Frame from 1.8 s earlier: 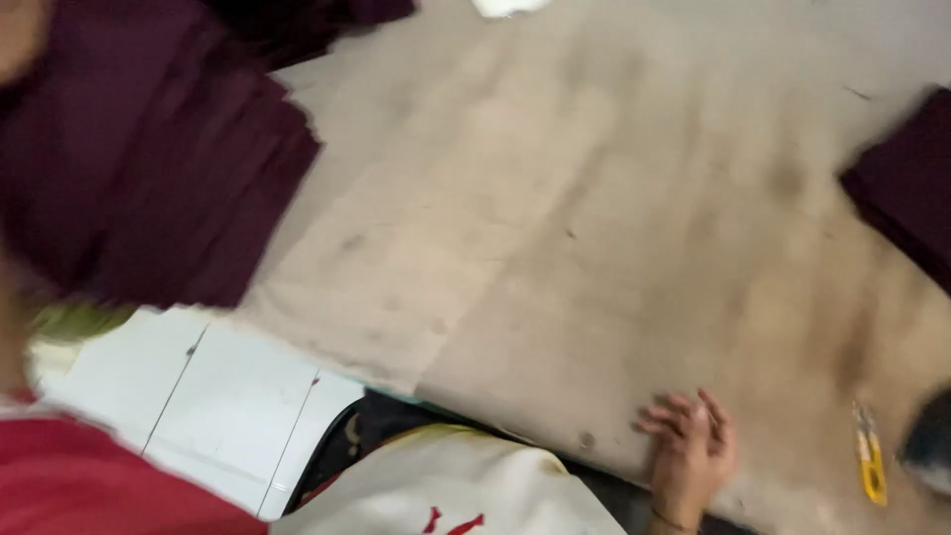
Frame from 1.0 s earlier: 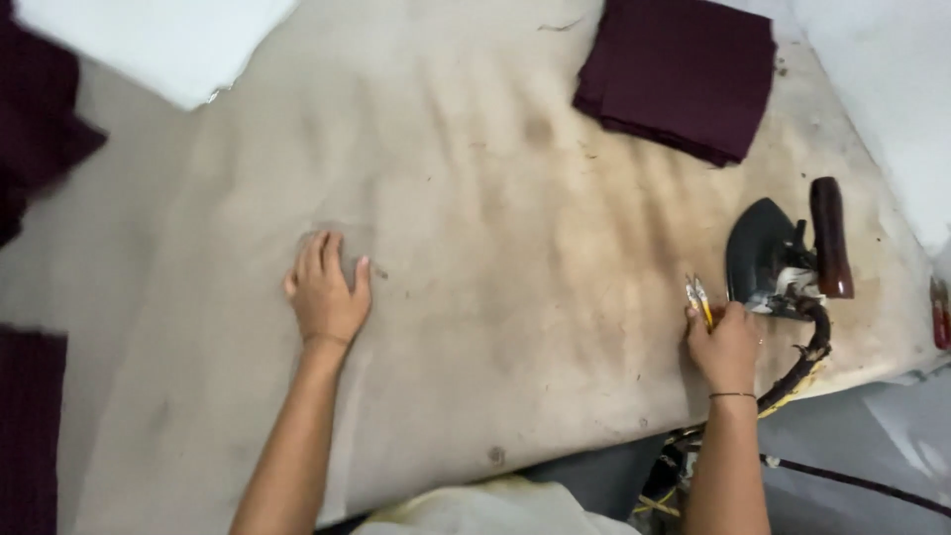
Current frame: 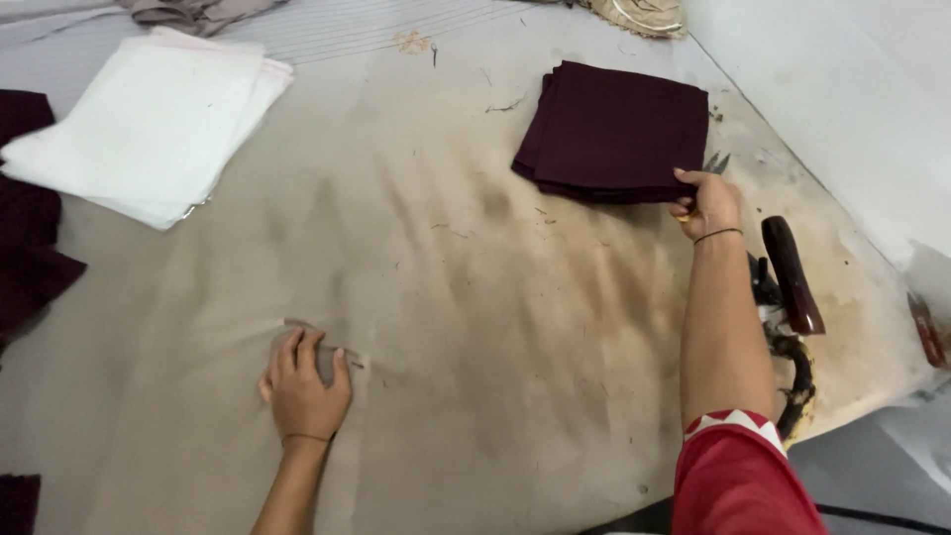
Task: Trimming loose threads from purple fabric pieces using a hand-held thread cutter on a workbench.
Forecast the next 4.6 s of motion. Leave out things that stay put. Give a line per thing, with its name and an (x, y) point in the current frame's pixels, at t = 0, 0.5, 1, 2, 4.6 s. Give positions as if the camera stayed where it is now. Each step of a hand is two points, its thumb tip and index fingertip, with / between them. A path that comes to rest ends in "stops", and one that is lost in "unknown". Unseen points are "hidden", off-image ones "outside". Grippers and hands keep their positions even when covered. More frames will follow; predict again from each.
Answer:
yellow thread snips: (707, 181) (626, 394) (643, 479) (511, 456) (311, 450)
purple fabric garment piece: (614, 131) (547, 280) (554, 355) (407, 383) (416, 359)
left hand: (340, 355)/(321, 336) (341, 360)/(325, 340) (453, 387)/(436, 376) (307, 531)/outside unknown
right hand: (677, 179)/(700, 182) (589, 370)/(606, 379) (603, 460)/(621, 475) (503, 460)/(522, 459) (291, 472)/(339, 446)

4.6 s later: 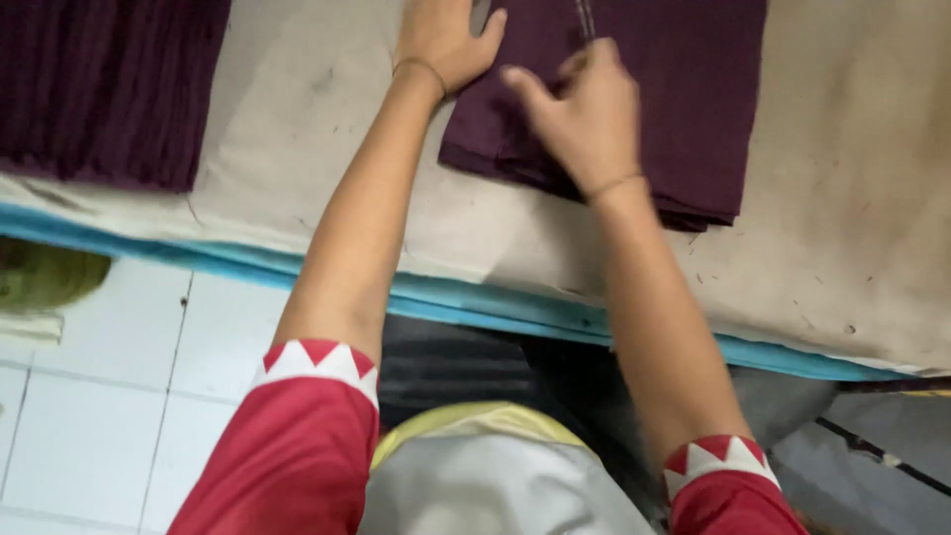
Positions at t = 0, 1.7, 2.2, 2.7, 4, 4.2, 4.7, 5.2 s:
yellow thread snips: (585, 30) outside outside outside (844, 40) (850, 36) (849, 37) (860, 45)
purple fabric garment piece: (624, 92) (664, 91) (679, 80) (667, 90) (630, 43) (623, 33) stops
right hand: (513, 76)/(573, 79) outside outside/(859, 16) outside (817, 25)/(796, 59) (823, 22)/(806, 62) (823, 25)/(807, 60) (837, 31)/(816, 64)

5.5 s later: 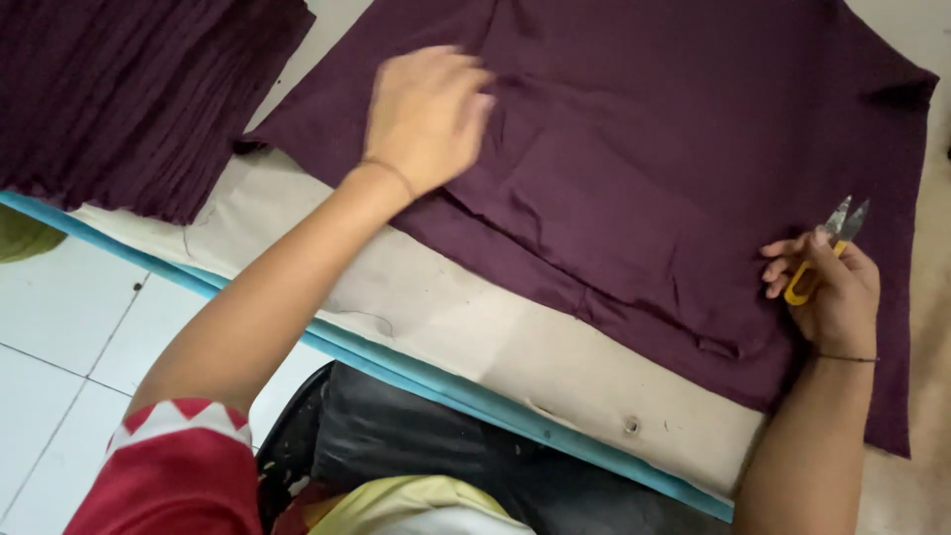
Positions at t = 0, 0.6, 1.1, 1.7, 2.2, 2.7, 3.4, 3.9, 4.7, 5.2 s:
yellow thread snips: (826, 248) (703, 188) (590, 133) (550, 176) stops
purple fabric garment piece: (632, 149) (632, 149) (632, 149) (555, 212) stops
left hand: (488, 104)/(490, 90) (494, 118)/(504, 112) (500, 183)/(507, 161) (506, 139)/(499, 140) (507, 137)/(500, 143) (505, 134)/(499, 140) (510, 140)/(503, 145) (502, 143)/(498, 147) (503, 141)/(499, 144) (512, 140)/(507, 146)
right hand: (814, 233)/(796, 250) (804, 160)/(759, 180) (598, 125)/(592, 174) (524, 174)/(556, 185) (518, 174)/(557, 189) (523, 174)/(562, 191) (512, 172)/(563, 191) (515, 177)/(564, 193) (522, 176)/(567, 193) (515, 170)/(569, 194)

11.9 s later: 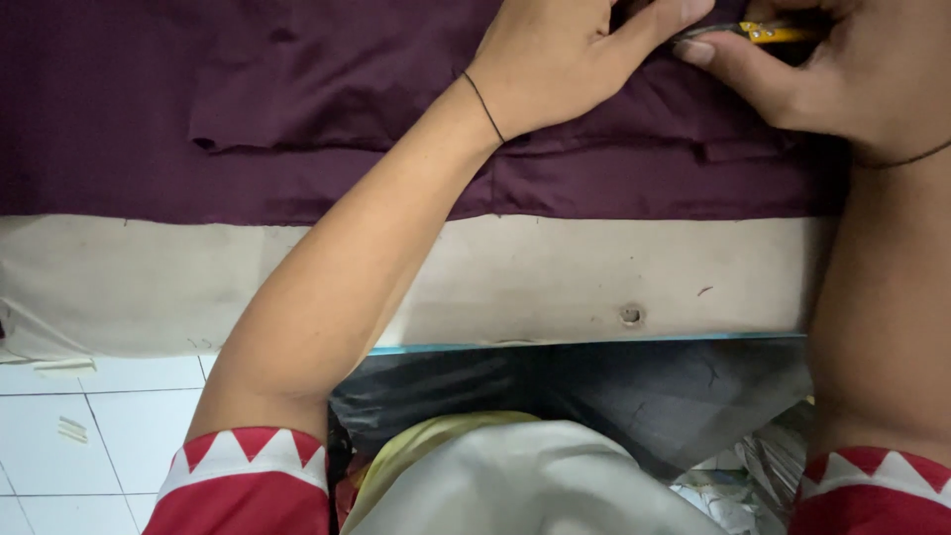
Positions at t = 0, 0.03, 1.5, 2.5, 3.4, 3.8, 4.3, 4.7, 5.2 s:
yellow thread snips: (750, 33) (751, 31) (781, 33) outside (827, 122) outside outside outside outside
purple fabric garment piece: (461, 67) (460, 66) (459, 59) (455, 41) outside outside outside outside outside
left hand: outside/(619, 24) (698, 1)/(623, 24) (705, 2)/outside (723, 372)/(654, 335) (213, 124)/(225, 115) outside unknown
right hand: (680, 40)/(771, 52) (680, 40)/(772, 55) (718, 39)/(777, 64) outside (822, 137)/(795, 102) outside outside outside outside

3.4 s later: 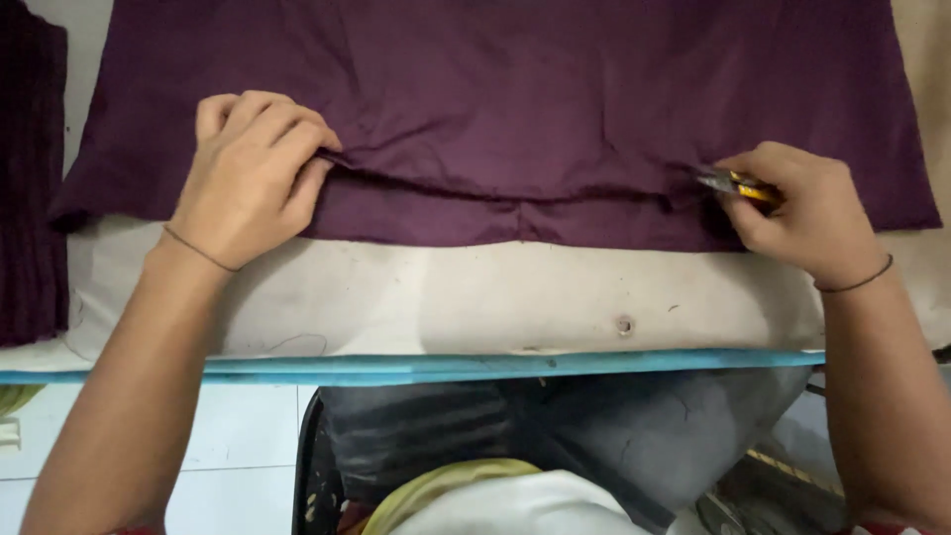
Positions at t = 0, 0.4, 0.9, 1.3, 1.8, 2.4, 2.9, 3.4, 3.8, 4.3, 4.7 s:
yellow thread snips: (739, 186) outside outside outside outside outside outside outside outside stops
purple fabric garment piece: (505, 97) (528, 47) (517, 47) (517, 47) (504, 38) (489, 34) (493, 36) (485, 32) stops
left hand: (322, 157)/(333, 152) outside unknown
right hand: (737, 196)/(717, 174) outside outside outside outside outside outside outside (412, 4)/outside (411, 1)/outside (413, 3)/(436, 4)

